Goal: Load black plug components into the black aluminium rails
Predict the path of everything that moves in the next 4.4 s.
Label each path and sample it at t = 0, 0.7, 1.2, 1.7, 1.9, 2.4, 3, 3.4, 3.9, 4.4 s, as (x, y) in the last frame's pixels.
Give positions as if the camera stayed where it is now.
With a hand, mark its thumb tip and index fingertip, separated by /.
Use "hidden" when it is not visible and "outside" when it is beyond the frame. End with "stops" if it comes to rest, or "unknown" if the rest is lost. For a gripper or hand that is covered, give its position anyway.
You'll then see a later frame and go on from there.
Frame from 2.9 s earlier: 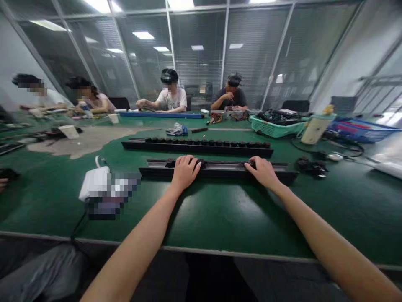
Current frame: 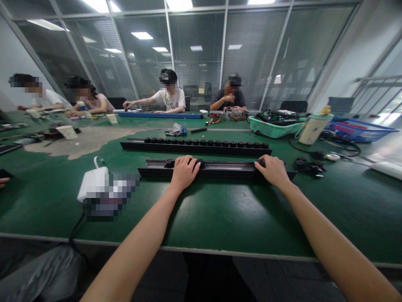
black plug component: (262, 162) (267, 162) (271, 162) (274, 162) (274, 162) (275, 163) (276, 164) (276, 165) (277, 165) (281, 165)
right hand: (256, 162)/(259, 162) (261, 162)/(264, 162) (263, 163)/(268, 163) (266, 163)/(271, 163) (267, 163)/(272, 163) (267, 164)/(275, 163) (267, 162)/(285, 162) (268, 163)/(285, 163) (270, 163)/(284, 164) (273, 163)/(288, 164)

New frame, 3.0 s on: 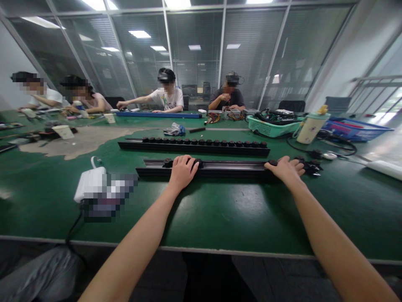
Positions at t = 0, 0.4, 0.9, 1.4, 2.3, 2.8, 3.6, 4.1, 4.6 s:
black plug component: (274, 164) (274, 164) (275, 164) (279, 164) (282, 163) (286, 163) (301, 172) (314, 179) (314, 179)
left hand: (198, 164)/(197, 161) (198, 164)/(197, 162) (198, 164)/(197, 162) (198, 164)/(197, 162) (198, 164)/(197, 162) (198, 164)/(197, 162) (197, 164)/(196, 160) (190, 162)/(192, 159) (189, 162)/(190, 160)
right hand: (265, 162)/(283, 161) (266, 162)/(283, 163) (268, 162)/(282, 164) (271, 162)/(286, 163) (277, 164)/(284, 166) (281, 164)/(292, 162) (306, 168)/(316, 165) (205, 175)/(201, 165) (197, 166)/(191, 164)

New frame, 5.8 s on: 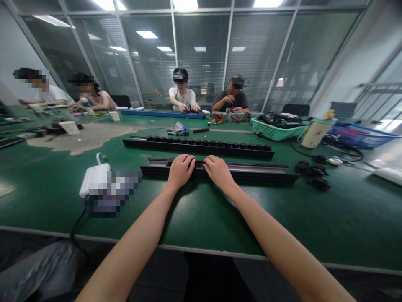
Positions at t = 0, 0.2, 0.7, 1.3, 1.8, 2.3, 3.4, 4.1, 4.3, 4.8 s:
black plug component: (201, 166) (202, 166) (209, 165) stops

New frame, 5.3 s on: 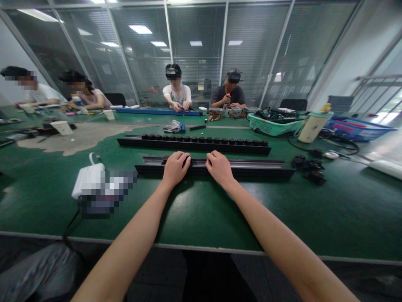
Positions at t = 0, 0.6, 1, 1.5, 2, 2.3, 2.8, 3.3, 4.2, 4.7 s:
black plug component: (209, 160) (211, 160) (215, 160) (218, 159) (221, 159) (223, 159) (223, 159) (224, 160) (227, 160) (234, 160)
right hand: (209, 159)/(206, 162) (211, 160)/(209, 162) (216, 160)/(212, 160) (218, 158)/(217, 157) (218, 159)/(223, 157) (220, 159)/(221, 159) (221, 159)/(223, 159) (222, 158)/(225, 157) (219, 162)/(224, 162) (228, 160)/(232, 161)

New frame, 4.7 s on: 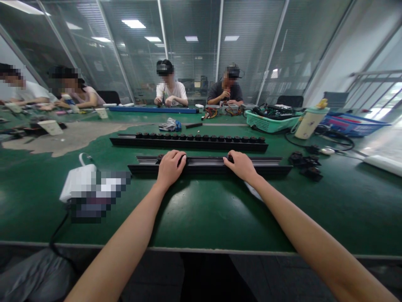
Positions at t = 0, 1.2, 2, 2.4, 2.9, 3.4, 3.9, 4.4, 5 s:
black plug component: (231, 158) (238, 157) (244, 157) (245, 157) (246, 157) (249, 157) (251, 157) (251, 157) (255, 158)
right hand: (224, 158)/(228, 160) (235, 156)/(237, 157) (240, 156)/(245, 155) (240, 156)/(246, 155) (241, 156)/(248, 155) (247, 157)/(254, 155) (249, 156)/(256, 155) (249, 157)/(255, 155) (249, 157)/(253, 158)

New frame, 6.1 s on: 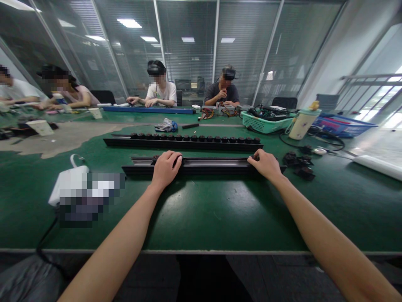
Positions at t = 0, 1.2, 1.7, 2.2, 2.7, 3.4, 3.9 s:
black plug component: (256, 157) (260, 157) (261, 157) (263, 156) (267, 158) (271, 157) (272, 157)
right hand: (250, 158)/(254, 159) (253, 157)/(257, 159) (254, 157)/(260, 159) (256, 156)/(262, 160) (260, 156)/(267, 158) (264, 156)/(271, 158) (265, 156)/(272, 158)

